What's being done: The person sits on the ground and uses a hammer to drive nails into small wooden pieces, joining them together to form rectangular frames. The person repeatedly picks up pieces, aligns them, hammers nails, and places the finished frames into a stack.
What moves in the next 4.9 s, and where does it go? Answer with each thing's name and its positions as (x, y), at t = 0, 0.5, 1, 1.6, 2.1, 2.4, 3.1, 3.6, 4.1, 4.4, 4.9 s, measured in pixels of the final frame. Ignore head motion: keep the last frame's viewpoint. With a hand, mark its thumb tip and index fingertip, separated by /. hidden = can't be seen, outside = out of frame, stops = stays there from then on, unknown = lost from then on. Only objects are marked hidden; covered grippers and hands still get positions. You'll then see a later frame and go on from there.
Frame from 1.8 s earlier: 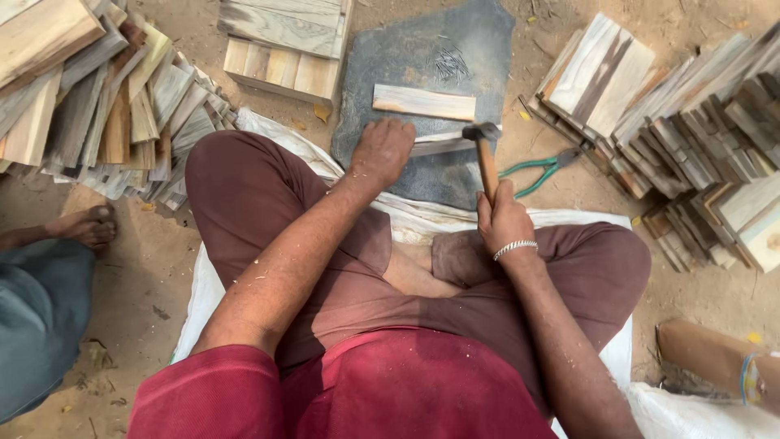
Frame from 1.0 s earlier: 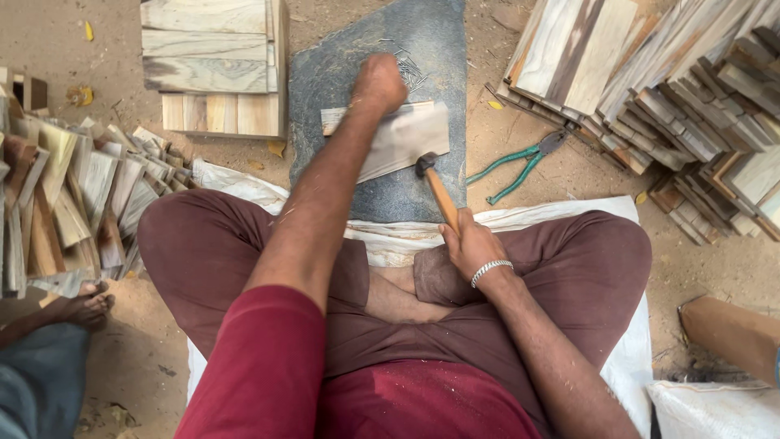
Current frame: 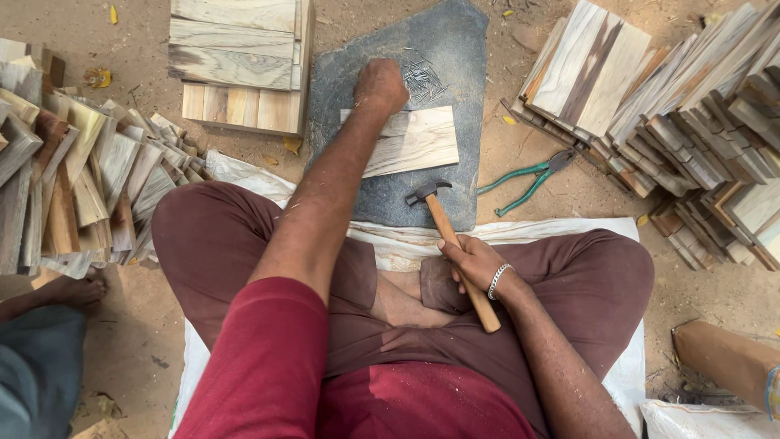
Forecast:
claw hammer with wooden handle: (453, 246) (450, 242) (466, 255) (464, 211) (468, 213) (469, 212) (487, 216) (464, 196) (489, 202) (458, 205) (485, 201)
wooden panel of joined slats: (406, 144) (407, 140) (418, 177) (409, 178) (414, 178) (415, 176) (420, 175) (418, 169) (414, 177) (414, 170) (419, 175)
left hand: (395, 87)/(390, 73) (395, 148)/(402, 150) (408, 179)/(410, 177) (407, 164)/(408, 162) (412, 170)/(410, 170) (413, 170)/(411, 171) (411, 174)/(410, 174) (410, 164)/(408, 167) (410, 176)/(404, 156) (410, 175)/(405, 150) (406, 179)/(401, 158)
right hand: (439, 244)/(447, 258) (434, 247)/(445, 258) (447, 257)/(459, 265) (456, 242)/(478, 240) (459, 241)/(480, 241) (459, 239)/(479, 239) (467, 239)/(475, 230) (464, 232)/(480, 230) (484, 231)/(498, 234) (462, 235)/(483, 236) (471, 215)/(482, 227)

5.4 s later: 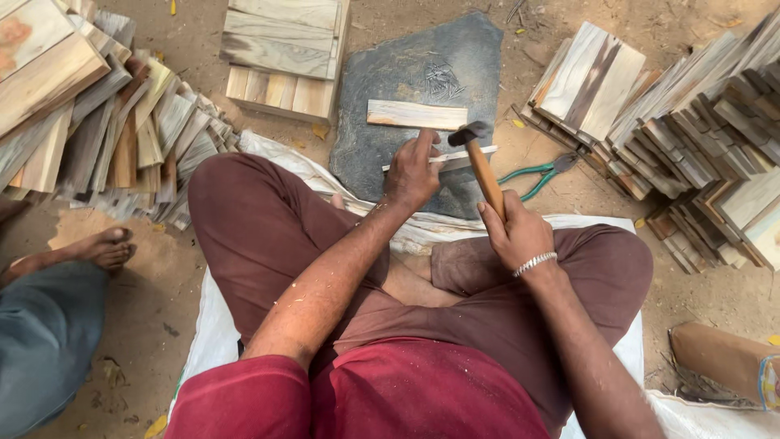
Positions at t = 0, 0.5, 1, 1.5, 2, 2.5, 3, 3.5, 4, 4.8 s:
claw hammer with wooden handle: (487, 180) (495, 193) (482, 163) (489, 156) (482, 156) (482, 154) (487, 91) (502, 128) (538, 175) (505, 202)
wooden panel of joined slats: (444, 161) (445, 163) (427, 161) (426, 192) (426, 190) (428, 192) (431, 192) (433, 185) (458, 173) (440, 177)
narrow pale wooden slat: (417, 116) (417, 116) (417, 116) (429, 143) (433, 142) (431, 145) (434, 142) (429, 142) (462, 160) (438, 170)
left hand: (440, 163)/(438, 141) (440, 165)/(440, 139) (434, 179)/(427, 141) (407, 165)/(397, 134) (392, 159)/(388, 136) (395, 163)/(387, 131) (414, 216)/(424, 160) (419, 201)/(414, 137) (402, 159)/(413, 155) (407, 170)/(419, 162)
right hand: (484, 208)/(505, 211) (483, 202)/(494, 220) (471, 171)/(476, 184) (466, 172)/(480, 165) (460, 177)/(480, 163) (463, 174)/(482, 166) (499, 118)/(498, 106) (488, 152)/(497, 143) (509, 173)/(518, 174) (501, 221)/(514, 222)

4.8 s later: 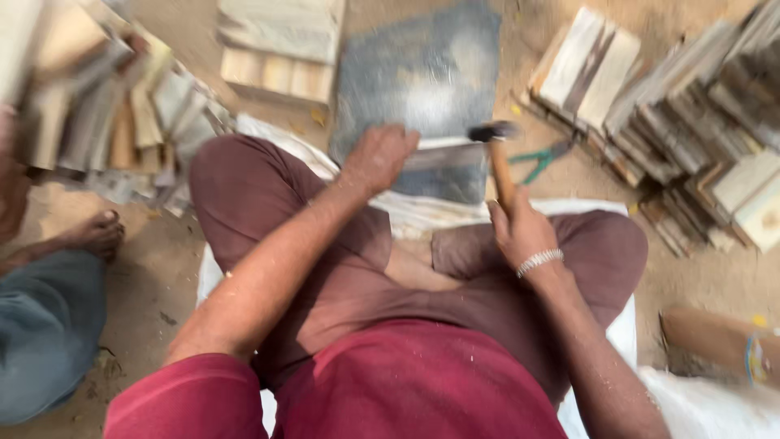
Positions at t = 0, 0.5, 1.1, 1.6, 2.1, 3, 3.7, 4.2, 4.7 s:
claw hammer with wooden handle: (503, 177) (603, 172) (513, 223) (490, 235) (482, 217) (463, 206) (460, 214) stops
wooden panel of joined slats: (436, 156) (462, 117) (504, 73) (614, 66) stops
narrow pale wooden slat: (436, 144) (488, 104) (540, 32) hidden hidden hidden hidden hidden hidden
left hand: (404, 145)/(416, 137) (470, 111)/(465, 92) (510, 36)/(503, 35) (475, 122)/(471, 112) (322, 164)/(320, 156) (383, 227)/(375, 211) (332, 53)/(300, 59) (450, 68)/(445, 51) (138, 216)/(124, 200)
right hand: (500, 197)/(512, 198) (576, 192)/(566, 185) (501, 218)/(496, 234) (474, 230)/(471, 239) (469, 220)/(475, 199) (462, 222)/(473, 190) (380, 80)/(375, 76) (363, 110)/(365, 98) (357, 208)/(348, 186)

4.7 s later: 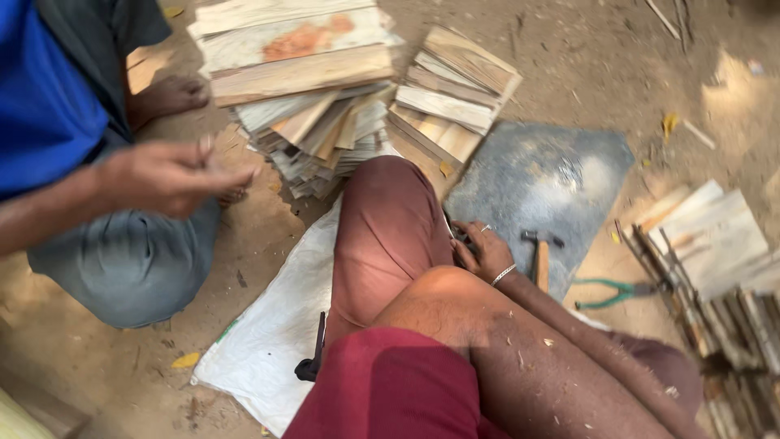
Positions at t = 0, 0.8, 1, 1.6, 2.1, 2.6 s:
left hand: (286, 166)/(282, 149) (401, 130)/(409, 126) (415, 132)/(423, 130) (467, 151)/(476, 142) (566, 235)/(576, 200) (472, 135)/(425, 89)
right hand: (454, 243)/(456, 223) (493, 260)/(499, 242) (496, 265)/(500, 249) (498, 262)/(505, 248) (509, 242)/(518, 230) (487, 123)/(497, 98)

